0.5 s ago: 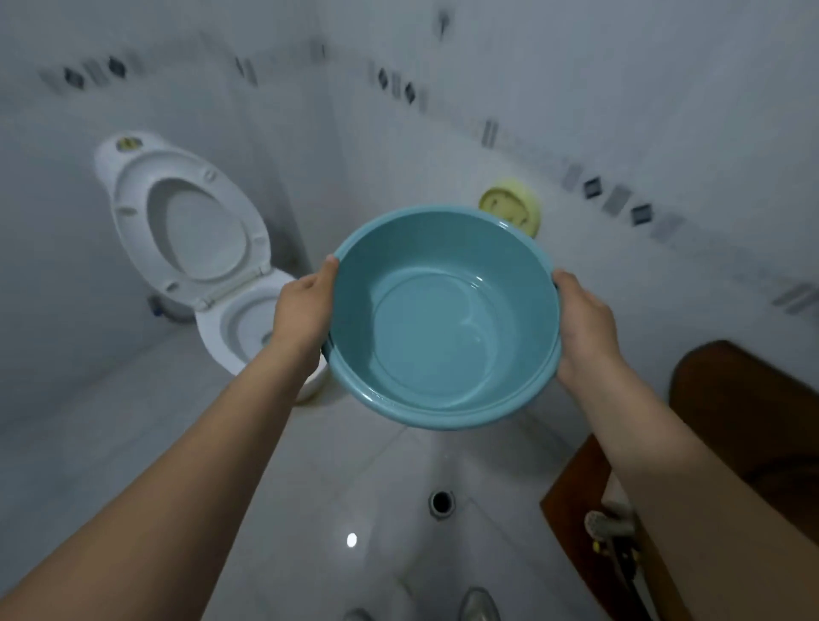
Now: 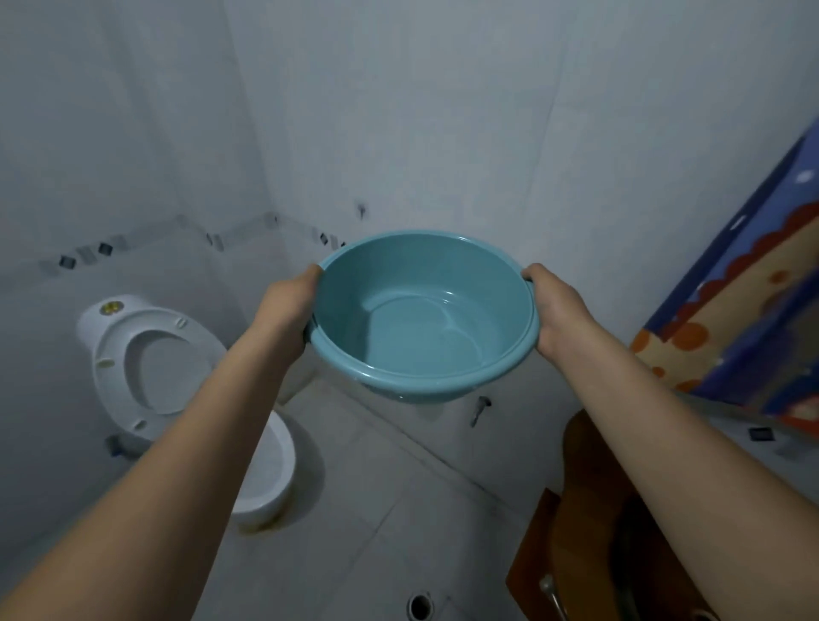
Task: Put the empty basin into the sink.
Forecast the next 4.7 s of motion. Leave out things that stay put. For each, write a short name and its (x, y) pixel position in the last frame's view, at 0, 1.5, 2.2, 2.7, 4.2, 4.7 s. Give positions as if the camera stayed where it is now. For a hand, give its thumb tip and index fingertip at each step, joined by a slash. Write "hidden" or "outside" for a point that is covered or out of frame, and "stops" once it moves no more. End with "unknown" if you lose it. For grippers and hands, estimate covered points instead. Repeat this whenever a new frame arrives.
teal plastic basin: (422, 316) (652, 453) outside outside outside outside
left hand: (320, 272)/(334, 288) (551, 357)/(553, 387) (687, 493)/(695, 527) (684, 524)/(681, 541) (655, 562)/(646, 562) (654, 568)/(647, 567)
right hand: (516, 280)/(506, 284) outside/(794, 468) outside outside outside outside

